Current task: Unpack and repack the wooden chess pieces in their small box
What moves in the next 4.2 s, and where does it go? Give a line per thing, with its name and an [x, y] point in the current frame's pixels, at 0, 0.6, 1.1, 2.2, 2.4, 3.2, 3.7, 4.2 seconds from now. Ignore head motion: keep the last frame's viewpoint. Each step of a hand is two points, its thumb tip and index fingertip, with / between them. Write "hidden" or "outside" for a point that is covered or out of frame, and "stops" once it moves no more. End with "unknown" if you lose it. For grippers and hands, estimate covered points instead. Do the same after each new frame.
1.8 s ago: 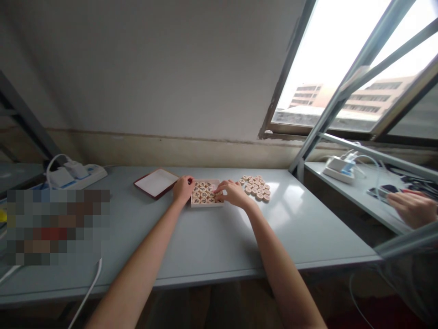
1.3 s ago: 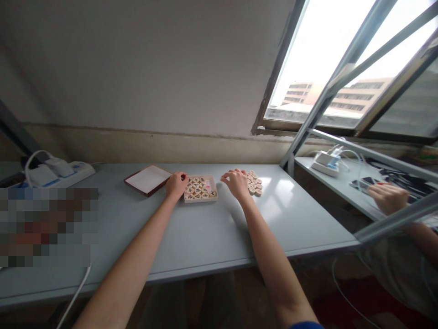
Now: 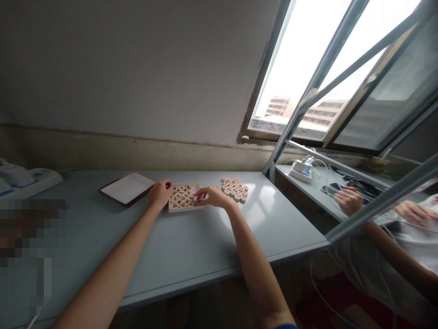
round wooden chess piece: [196, 198] [207, 188] [221, 189] hidden hidden hidden hidden hidden
round wooden chess piece: hidden hidden hidden hidden hidden [186, 194] [189, 194] [197, 184]
right hand: [198, 205]/[195, 200] [208, 189]/[207, 186] [221, 188]/[218, 185] [213, 181]/[213, 177] [216, 183]/[210, 179] [189, 196]/[185, 193] [200, 195]/[189, 192] [198, 185]/[200, 183]

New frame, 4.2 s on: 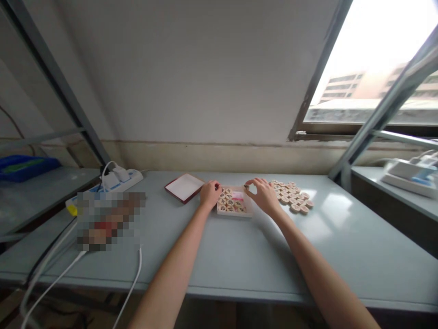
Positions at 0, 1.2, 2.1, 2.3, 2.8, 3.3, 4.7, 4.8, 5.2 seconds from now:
round wooden chess piece: hidden [238, 203] [259, 190] [271, 194] hidden hidden hidden hidden hidden
round wooden chess piece: hidden hidden hidden hidden [238, 208] [256, 199] hidden hidden hidden
right hand: [247, 188]/[248, 186] [243, 203]/[236, 201] [260, 191]/[260, 189] [274, 194]/[271, 191] [242, 212]/[236, 210] [261, 195]/[260, 194] [267, 200]/[263, 192] [266, 198]/[262, 194] [257, 192]/[255, 189]

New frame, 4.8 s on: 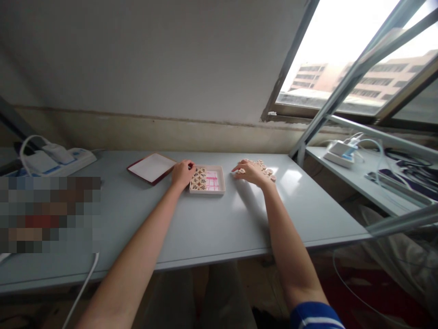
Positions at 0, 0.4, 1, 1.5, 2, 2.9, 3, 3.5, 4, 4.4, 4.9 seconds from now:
round wooden chess piece: hidden hidden hidden hidden hidden [202, 182] [205, 180] [231, 166] hidden hidden hidden
round wooden chess piece: hidden hidden hidden hidden hidden hidden hidden [203, 192] [202, 191] [219, 172] [237, 176]
right hand: [236, 176]/[233, 172] [228, 170]/[226, 168] [221, 162]/[221, 158] [225, 165]/[221, 159] [217, 171]/[217, 164] [206, 188]/[200, 183] [208, 184]/[206, 177] [231, 173]/[227, 167] [209, 194]/[199, 192] [220, 173]/[217, 172] [236, 177]/[238, 176]

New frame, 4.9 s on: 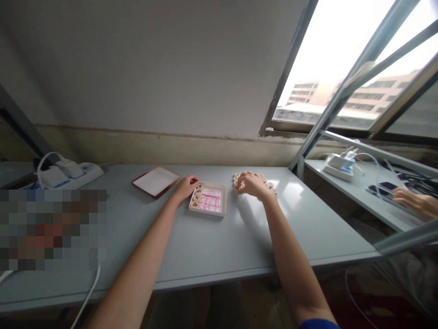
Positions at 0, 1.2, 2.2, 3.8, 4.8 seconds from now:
round wooden chess piece: hidden [195, 212] [195, 212] [195, 212] [232, 189]
right hand: [237, 191]/[239, 189] [234, 174]/[236, 170] [233, 181]/[232, 174] [205, 211]/[198, 204] [235, 192]/[231, 185]

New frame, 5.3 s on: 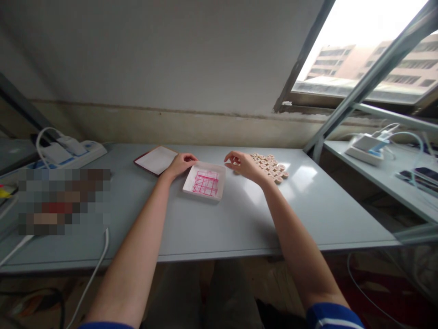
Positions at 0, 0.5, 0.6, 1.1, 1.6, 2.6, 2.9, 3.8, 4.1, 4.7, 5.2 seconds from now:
small white box tray: [205, 182] [202, 180] [203, 178] [201, 169] [201, 169] [200, 171] [200, 173] [205, 180] stops
folded pink-lined chessboard sheet: [206, 184] [206, 184] [206, 180] [234, 198] [235, 198] [224, 214] [223, 194] [202, 180] [201, 180] stops
left hand: [198, 162]/[198, 163] [196, 163]/[197, 163] [194, 161]/[196, 161] [178, 148]/[183, 148] [176, 150]/[184, 150] [191, 156]/[197, 152] [195, 161]/[199, 161] [203, 170]/[202, 165] stops
right hand: [227, 166]/[225, 164] [211, 182]/[205, 177] [212, 175]/[210, 174] [231, 179]/[227, 176] [246, 194]/[241, 187] [237, 206]/[236, 203] [234, 183]/[232, 174] [206, 173]/[203, 164] [207, 173]/[205, 164] [210, 172]/[205, 174] [240, 160]/[240, 160]

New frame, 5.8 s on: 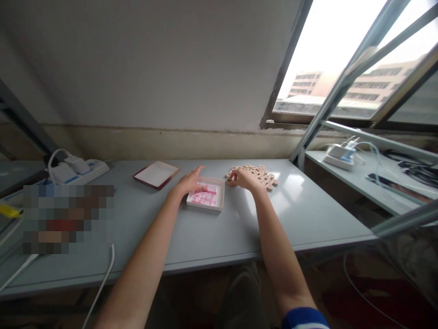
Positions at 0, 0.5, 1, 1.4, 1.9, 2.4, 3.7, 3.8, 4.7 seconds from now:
round wooden chess piece: [229, 180] [221, 173] [198, 183] hidden hidden hidden hidden hidden hidden
round wooden chess piece: hidden hidden hidden [230, 177] [205, 183] [208, 181] hidden hidden hidden
left hand: [207, 189]/[204, 168] [203, 175]/[201, 175] [203, 176]/[202, 181] [204, 185]/[204, 177] [203, 181]/[204, 179] [204, 182]/[204, 180] [207, 184]/[204, 182] [207, 183]/[204, 182] [216, 184]/[211, 180]
right hand: [231, 183]/[231, 180] [220, 176]/[221, 173] [207, 183]/[204, 176] [228, 175]/[228, 173] [208, 188]/[204, 179] [206, 187]/[206, 182] [217, 185]/[215, 181] [215, 185]/[214, 180] [232, 175]/[233, 172]

